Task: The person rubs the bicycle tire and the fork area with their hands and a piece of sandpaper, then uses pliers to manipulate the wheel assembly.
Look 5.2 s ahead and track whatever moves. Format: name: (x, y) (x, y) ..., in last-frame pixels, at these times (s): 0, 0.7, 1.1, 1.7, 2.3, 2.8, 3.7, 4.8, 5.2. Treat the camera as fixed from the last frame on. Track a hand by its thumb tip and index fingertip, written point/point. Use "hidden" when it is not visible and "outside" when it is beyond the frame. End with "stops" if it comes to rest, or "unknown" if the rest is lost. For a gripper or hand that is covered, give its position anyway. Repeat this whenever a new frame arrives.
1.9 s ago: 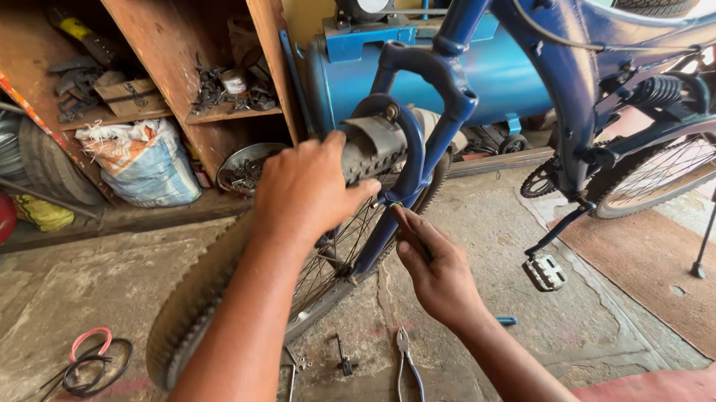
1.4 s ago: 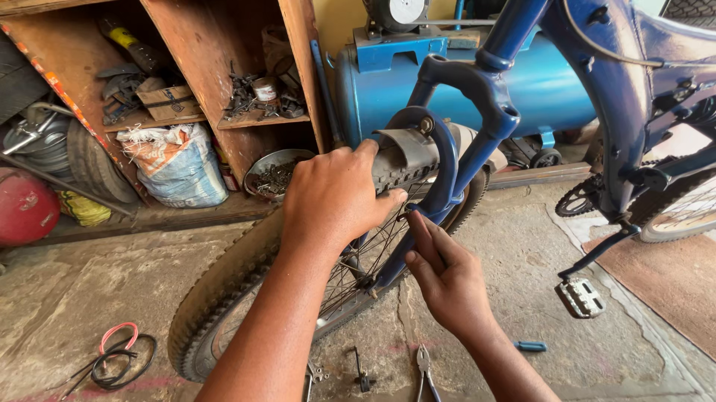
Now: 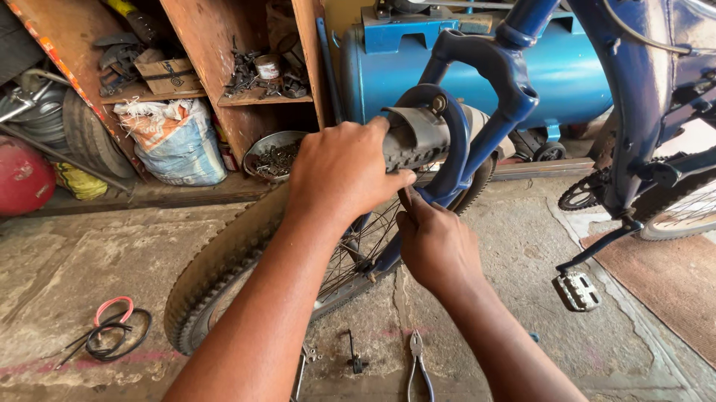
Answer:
brown sandpaper wrapped around a green stick: (407, 201) (408, 216) (405, 203) (426, 230) (407, 204) (405, 205) (397, 234) (408, 214) (387, 206)
left hand: (410, 180)/(371, 142) (408, 179)/(373, 142) (411, 177)/(371, 143) (409, 178)/(372, 140) (408, 175)/(373, 142) (411, 178)/(369, 140) (412, 158)/(370, 142) stops
right hand: (405, 224)/(404, 186) (395, 225)/(410, 182) (392, 222)/(413, 183) (412, 246)/(425, 212) (392, 221)/(409, 187) (390, 221)/(405, 186) (402, 228)/(390, 212) (390, 212)/(377, 197) (385, 211)/(383, 209)

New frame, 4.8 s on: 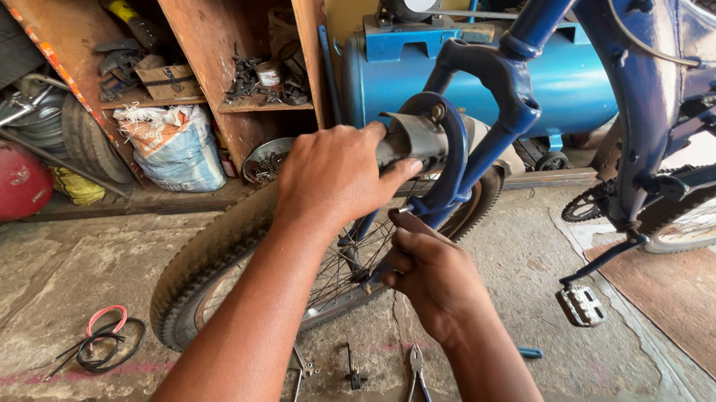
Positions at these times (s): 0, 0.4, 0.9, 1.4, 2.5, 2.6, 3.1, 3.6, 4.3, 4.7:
brown sandpaper wrapped around a green stick: (414, 227) (392, 218) hidden hidden hidden hidden hidden hidden (418, 238) (415, 256)
blue bicycle with knobby tires: (501, 136) (502, 134) (510, 141) (515, 140) (525, 139) (517, 137) (511, 138) (510, 142) (501, 143) (508, 145)
left hand: (415, 168)/(373, 145) (417, 169)/(371, 153) (422, 172)/(372, 153) (436, 176)/(382, 164) (445, 174)/(392, 162) (436, 171)/(386, 160) (412, 159)/(378, 162) (411, 161)/(380, 164) (408, 160)/(377, 161) (413, 162)/(380, 166)
right hand: (395, 224)/(382, 208) (390, 223)/(388, 221) (391, 216)/(392, 221) (416, 209)/(404, 223) (410, 209)/(404, 225) (415, 206)/(403, 225) (422, 207)/(403, 223) (421, 213)/(395, 219) (438, 223)/(403, 217) (428, 243)/(400, 216)

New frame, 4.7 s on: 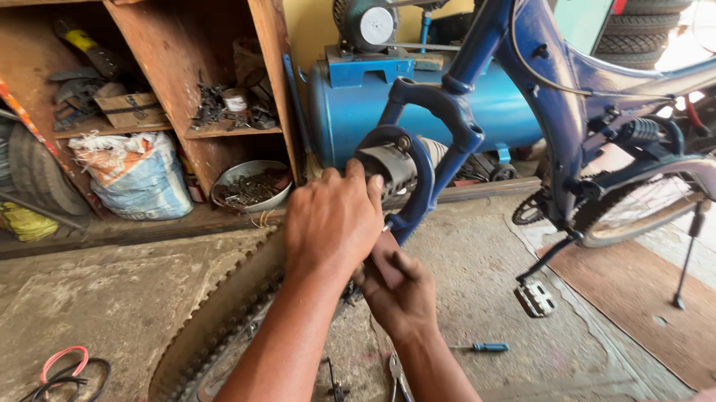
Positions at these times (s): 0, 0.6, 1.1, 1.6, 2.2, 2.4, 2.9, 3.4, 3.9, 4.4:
brown sandpaper wrapped around a green stick: (387, 259) (389, 250) (391, 244) (360, 256) (364, 235) (366, 238) (365, 235) (367, 230) (361, 226) (356, 231)
blue bicycle with knobby tires: (454, 159) (459, 161) (457, 161) (441, 157) stops
left hand: (379, 176)/(352, 182) (380, 176)/(353, 182) (386, 179)/(353, 176) (373, 176)/(343, 159) stops
right hand: (397, 246)/(371, 225) (396, 245)/(368, 229) (393, 251)/(381, 232) (372, 276)/(361, 249) (349, 248)/(371, 222) (355, 250)/(371, 224) (352, 245)/(370, 218) (352, 244)/(373, 214) (352, 238)/(372, 206) (348, 239)/(369, 206)

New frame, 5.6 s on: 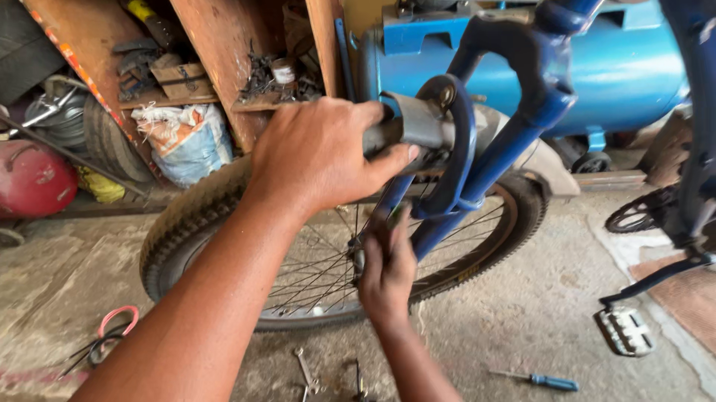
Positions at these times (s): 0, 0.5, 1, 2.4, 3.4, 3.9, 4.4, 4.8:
brown sandpaper wrapped around a green stick: (384, 232) (394, 223) (415, 229) (434, 268) (410, 242) (403, 252) (421, 237) (419, 233)
blue bicycle with knobby tires: (518, 134) (515, 133) (525, 127) (543, 113) (552, 98) (543, 108) stops
left hand: (409, 159)/(373, 137) (408, 157)/(368, 136) (420, 157)/(365, 146) (466, 285)/(466, 279) (411, 255)/(408, 247) (409, 259)/(401, 253) (425, 243)/(422, 274) (424, 241)/(428, 248)
right hand: (371, 247)/(395, 210) (378, 236)/(408, 197) (428, 270)/(416, 215) (438, 259)/(440, 246) (495, 129)/(584, 77) (492, 131)/(577, 80) stops

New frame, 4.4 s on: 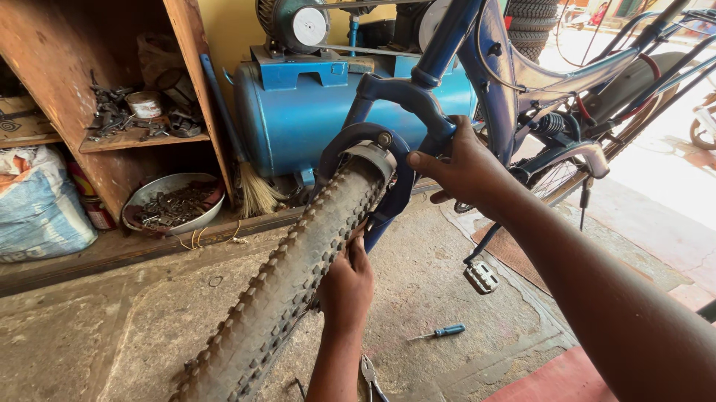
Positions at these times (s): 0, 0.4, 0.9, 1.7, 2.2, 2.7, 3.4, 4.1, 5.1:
brown sandpaper wrapped around a green stick: (355, 242) (355, 239) (354, 240) (357, 241) (359, 239) (365, 229) (378, 233) (376, 229) (384, 225)
left hand: (360, 246)/(360, 272) (363, 243)/(363, 249) (361, 245)/(364, 238) (363, 248)/(360, 230) (364, 240)/(362, 226) (367, 240)/(367, 227) (391, 221)/(377, 225) (393, 229)/(386, 236) (385, 221)/(378, 213)
right hand: (409, 157)/(443, 123) (410, 157)/(442, 125) (411, 163)/(443, 130) (415, 147)/(424, 145) (415, 144)/(423, 139) (417, 146)/(426, 139) (418, 146)/(428, 140) (420, 147)/(430, 141) (422, 146)/(435, 141)

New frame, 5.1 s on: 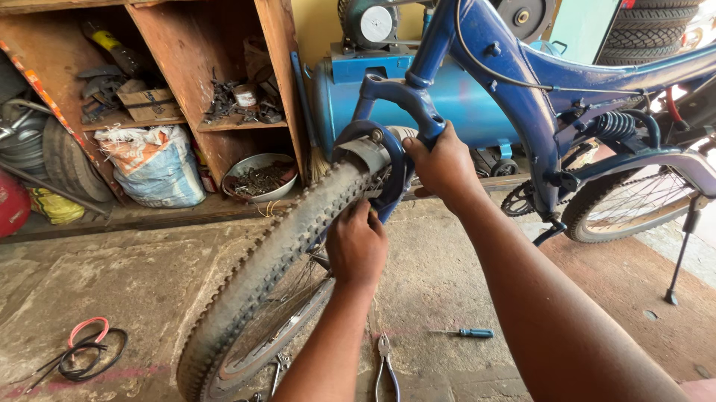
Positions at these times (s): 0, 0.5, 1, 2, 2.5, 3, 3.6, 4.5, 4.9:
brown sandpaper wrapped around a green stick: (370, 210) (390, 230) (392, 226) (393, 224) (393, 245) hidden hidden (394, 242) hidden
left hand: (371, 206)/(368, 199) (371, 204)/(374, 217) (366, 206)/(375, 222) (365, 201)/(372, 212) (369, 209)/(372, 221) (372, 216)/(361, 215) (369, 213)/(369, 228) (368, 208)/(371, 223) (366, 218)/(363, 220)

